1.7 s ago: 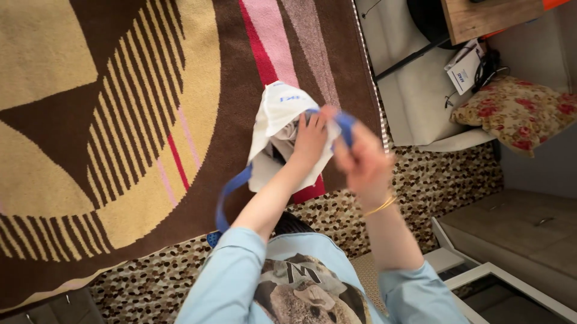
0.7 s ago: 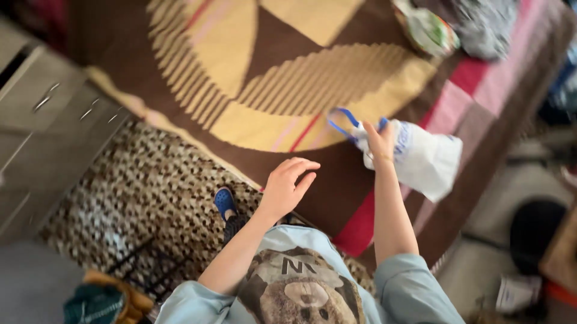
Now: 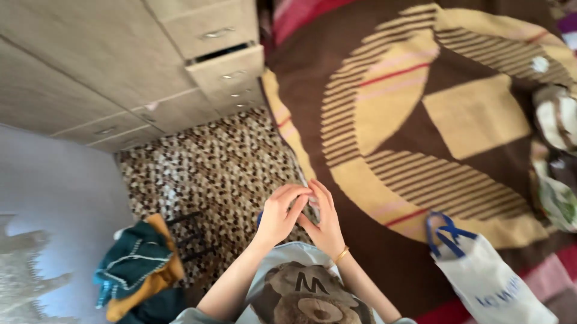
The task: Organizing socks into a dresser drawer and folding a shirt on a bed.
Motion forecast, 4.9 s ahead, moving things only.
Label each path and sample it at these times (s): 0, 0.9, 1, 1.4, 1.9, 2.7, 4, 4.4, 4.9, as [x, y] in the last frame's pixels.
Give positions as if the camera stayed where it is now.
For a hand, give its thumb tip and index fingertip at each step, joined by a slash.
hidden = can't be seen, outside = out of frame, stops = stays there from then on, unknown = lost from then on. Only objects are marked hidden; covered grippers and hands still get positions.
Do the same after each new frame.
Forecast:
wooden wardrobe door with white inner side: [180, 6] [180, 6] [180, 6] [180, 6] outside outside outside stops
left hand: [304, 197]/[308, 190] [147, 88]/[133, 68] [132, 52]/[113, 30] outside outside outside [163, 27]/outside [163, 35]/[153, 9] [151, 44]/[143, 18]
right hand: [300, 213]/[312, 181] [160, 91]/[148, 71] [149, 51]/[139, 41] outside outside outside [134, 59]/[127, 14] [128, 60]/[128, 16] [111, 65]/[113, 20]

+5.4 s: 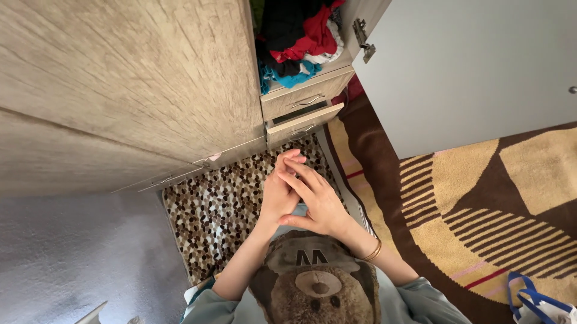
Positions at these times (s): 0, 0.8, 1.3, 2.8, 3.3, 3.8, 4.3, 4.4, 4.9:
white shirt with patterned stripes: [330, 49] [330, 49] [330, 49] [364, 79] [377, 115] [354, 115] [335, 148] [333, 152] [347, 195]
left hand: [302, 178]/[297, 151] [309, 141]/[302, 117] [316, 80]/[313, 49] [294, 40]/[300, 27] [346, 80]/[348, 75] [344, 127]/[338, 113] [323, 206]/[333, 199] [317, 198]/[312, 180] [327, 187]/[330, 149]
right hand: [280, 224]/[282, 171] [301, 183]/[294, 131] [330, 69]/[340, 44] [388, 92]/[371, 71] [430, 106]/[395, 90] [379, 113]/[365, 100] [355, 128]/[350, 116] [353, 135]/[348, 121] [366, 179]/[356, 172]

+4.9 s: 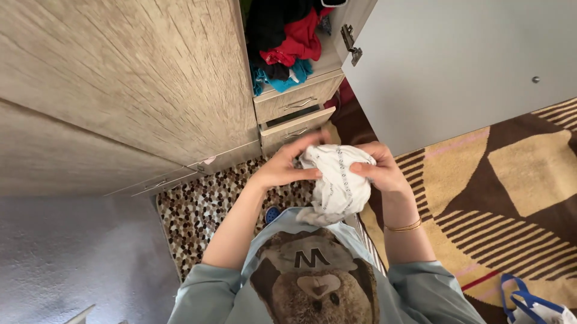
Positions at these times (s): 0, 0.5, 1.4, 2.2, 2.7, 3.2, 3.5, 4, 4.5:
white shirt with patterned stripes: [337, 182] [345, 169] [435, 207] [446, 231] [463, 209] [447, 207] [380, 210] [342, 216] [435, 255]
left hand: [319, 174]/[321, 138] [357, 151]/[351, 142] [357, 185]/[373, 174] [466, 210]/[464, 210] [397, 177]/[395, 176] [402, 196]/[404, 179] [309, 205]/[316, 198] [332, 267]/[322, 270] [383, 237]/[380, 232]
right hand: [356, 166]/[346, 160] [368, 154]/[381, 131] [497, 179]/[487, 174] [477, 201]/[467, 199] [550, 184]/[546, 187] [523, 193]/[540, 188] [440, 186]/[437, 184] [411, 244]/[412, 242] [489, 203]/[489, 199]

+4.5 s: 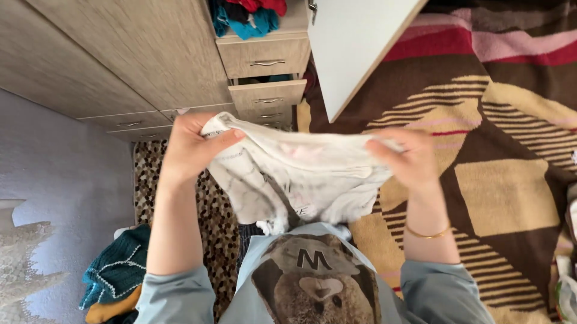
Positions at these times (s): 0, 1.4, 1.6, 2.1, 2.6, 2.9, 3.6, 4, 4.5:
white shirt with patterned stripes: [298, 176] [488, 204] [514, 210] [527, 204] [536, 190] [522, 179] [514, 204] [536, 193] [534, 263]
left hand: [239, 134]/[240, 131] outside outside outside [492, 157]/[501, 152] [462, 157]/[478, 152] [472, 101]/[470, 102] [562, 101]/outside [483, 217]/[486, 215]
right hand: [370, 145]/[372, 141] outside [561, 193]/outside outside outside outside unknown

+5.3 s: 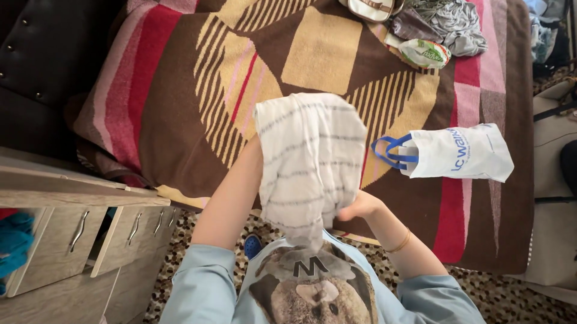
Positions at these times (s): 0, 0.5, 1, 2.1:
white shirt with patterned stripes: [308, 162] [326, 176] [313, 168] [298, 129]
left hand: [293, 177]/[297, 164] [298, 187]/[301, 169] [305, 168]/[310, 148] [274, 140]/[253, 133]
right hand: [340, 198]/[321, 175] [360, 174]/[348, 149] [321, 148]/[316, 140] [301, 142]/[316, 126]

